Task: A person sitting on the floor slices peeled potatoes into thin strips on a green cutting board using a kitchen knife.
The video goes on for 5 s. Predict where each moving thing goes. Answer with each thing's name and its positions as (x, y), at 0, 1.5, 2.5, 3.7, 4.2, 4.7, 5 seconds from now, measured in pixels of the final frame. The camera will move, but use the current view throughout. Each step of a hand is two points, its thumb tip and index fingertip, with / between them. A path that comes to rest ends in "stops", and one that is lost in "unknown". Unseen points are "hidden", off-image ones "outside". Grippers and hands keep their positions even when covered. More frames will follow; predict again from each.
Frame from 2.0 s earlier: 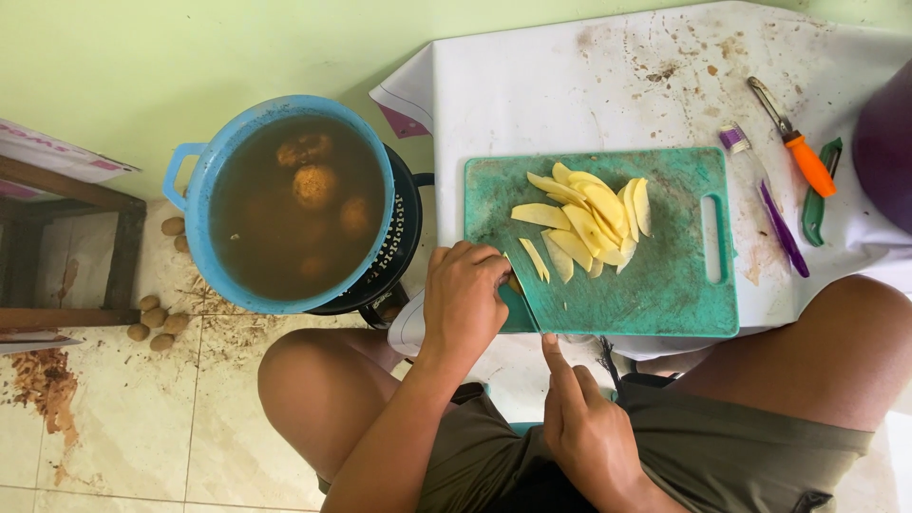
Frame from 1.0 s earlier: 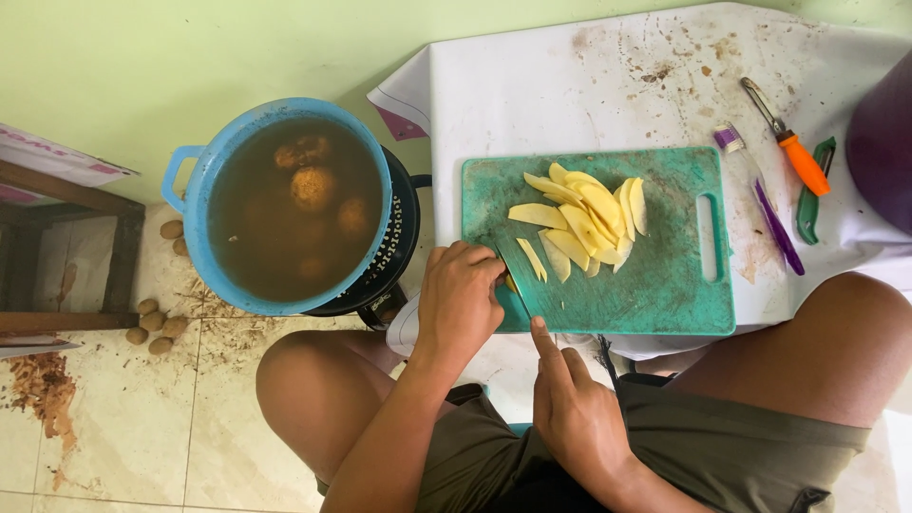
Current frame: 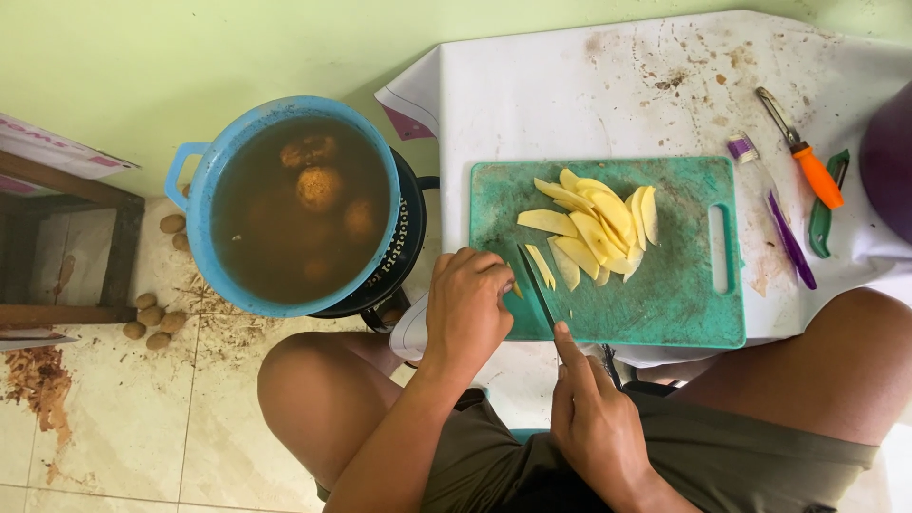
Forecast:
black-handled kitchen knife: (547, 311) (586, 201) (540, 210) (558, 199) (552, 204) (561, 193) (552, 201)
small potato slice: (514, 286) (527, 225) (525, 192) (530, 187) (527, 199) (526, 185) (522, 190)
left hand: (494, 289)/(509, 289) (504, 218)/(519, 227) (504, 209)/(517, 186) (508, 197)/(515, 184) (508, 205)/(520, 195) (510, 176)/(516, 170) (509, 191)/(512, 184)
right hand: (568, 383)/(567, 327) (620, 239)/(597, 198) (570, 269)/(556, 216) (593, 253)/(578, 203) (593, 252)/(571, 203) (600, 249)/(581, 196) (592, 251)/(571, 202)

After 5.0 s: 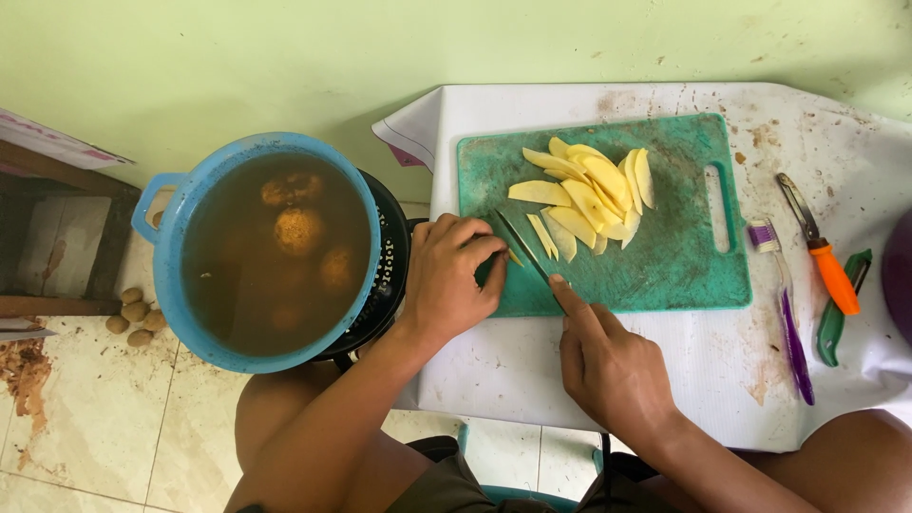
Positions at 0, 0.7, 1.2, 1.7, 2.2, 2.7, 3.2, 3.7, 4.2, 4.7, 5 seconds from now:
black-handled kitchen knife: (543, 272) (573, 262) (555, 262) (628, 246) (708, 208) (727, 265) (783, 336) (683, 400) (677, 406) (563, 429) (586, 416)
green cutting board: (600, 215) (600, 215) (600, 215) (600, 215) (600, 215) (589, 236) (609, 271) (597, 296) stops
small potato slice: (513, 258) (546, 237) (512, 219) hidden hidden hidden hidden hidden hidden hidden hidden
flat potato slice: hidden hidden hidden hidden hidden hidden hidden hidden (536, 298) (491, 349) (510, 375)
left hand: (499, 257)/(503, 250) (563, 278)/(552, 214) (514, 226)/(518, 206) (517, 222)/(511, 171) (510, 253)/(493, 207) (502, 256)/(489, 213) (524, 338)/(516, 298) (523, 306)/(541, 278) (546, 302)/(538, 293) (489, 360)/(482, 347) (503, 386)/(499, 374)
right hand: (578, 331)/(562, 278) (594, 300)/(572, 267) (594, 307)/(568, 265) (646, 281)/(635, 228) (721, 250)/(711, 248) (739, 302)/(719, 300) (779, 382)/(774, 365) (706, 450)/(697, 426) (701, 455)/(690, 429) (582, 463)/(584, 442) (604, 458)/(610, 433)

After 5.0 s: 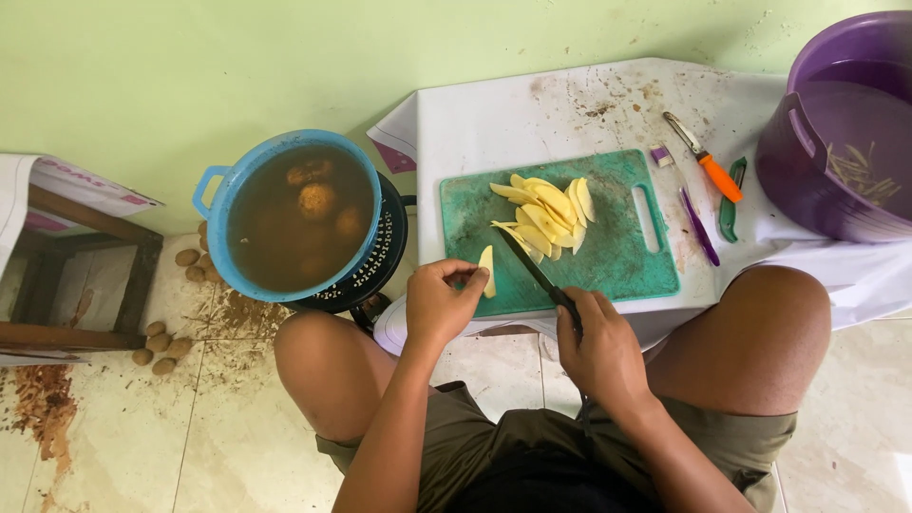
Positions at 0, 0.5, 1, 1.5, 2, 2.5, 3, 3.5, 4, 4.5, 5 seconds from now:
black-handled kitchen knife: (544, 282) (518, 303) (515, 301) (513, 297) (520, 304) (512, 292) (517, 299) (510, 298) (510, 302) (510, 299) (515, 305)
right hand: (562, 309)/(564, 293) (538, 346)/(528, 305) (535, 348)/(523, 307) (536, 348)/(522, 302) (548, 360)/(533, 317) (532, 336)/(521, 299) (539, 347)/(528, 305) (531, 350)/(519, 304) (535, 358)/(522, 314) (536, 353)/(521, 311) (541, 363)/(529, 318)

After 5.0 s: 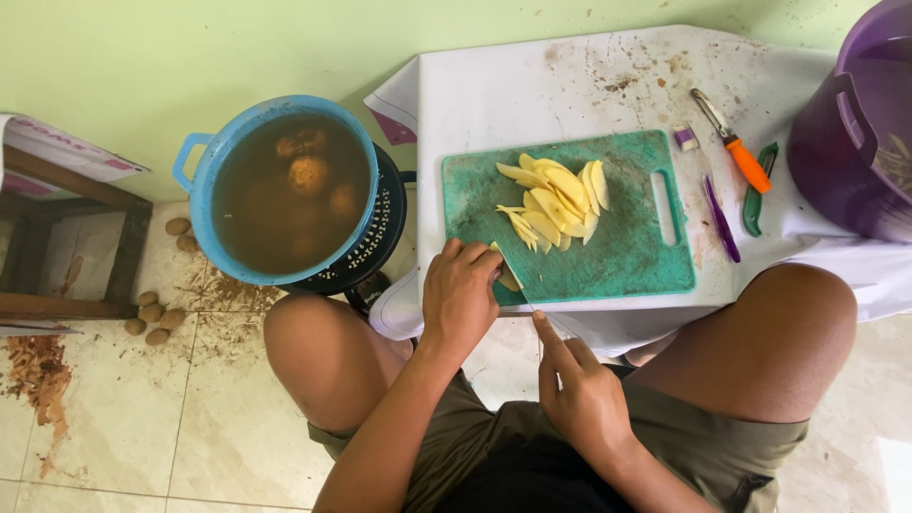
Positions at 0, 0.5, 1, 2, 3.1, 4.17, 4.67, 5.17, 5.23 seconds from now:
right hand: (554, 361)/(543, 314) (556, 346)/(546, 301) (547, 351)/(533, 302) (543, 345)/(528, 295) (543, 351)/(530, 302) (547, 354)/(533, 305) (549, 346)/(538, 301) (536, 348)/(524, 301) (534, 344)/(522, 297)

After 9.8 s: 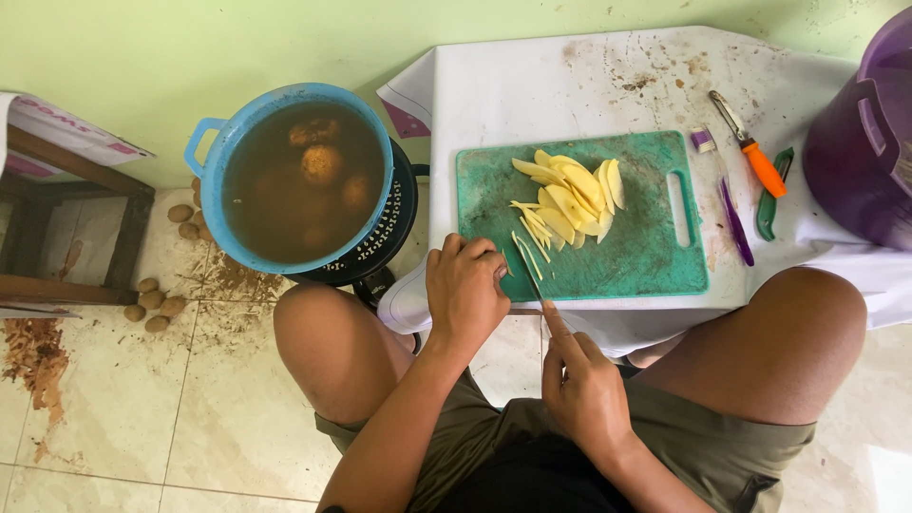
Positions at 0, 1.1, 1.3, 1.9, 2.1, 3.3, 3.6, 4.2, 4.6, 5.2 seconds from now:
black-handled kitchen knife: (539, 295) (558, 294) (555, 292) (548, 296) (551, 294) (570, 277) (571, 272) (593, 271) (545, 308) (593, 284)
left hand: (492, 269)/(501, 273) (558, 300)/(536, 259) (561, 298)/(538, 258) (487, 244)/(488, 220) (505, 257)/(502, 238) (526, 263)/(523, 242) (553, 272)/(555, 262) (524, 237)/(523, 223) (471, 231)/(483, 211) (512, 228)/(520, 209)
right hand: (558, 352)/(547, 304) (580, 335)/(565, 303) (576, 335)/(564, 306) (560, 335)/(563, 301) (566, 334)/(564, 301) (585, 326)/(587, 289) (588, 323)/(589, 285) (604, 325)/(609, 286) (581, 354)/(569, 315) (618, 328)/(617, 293)

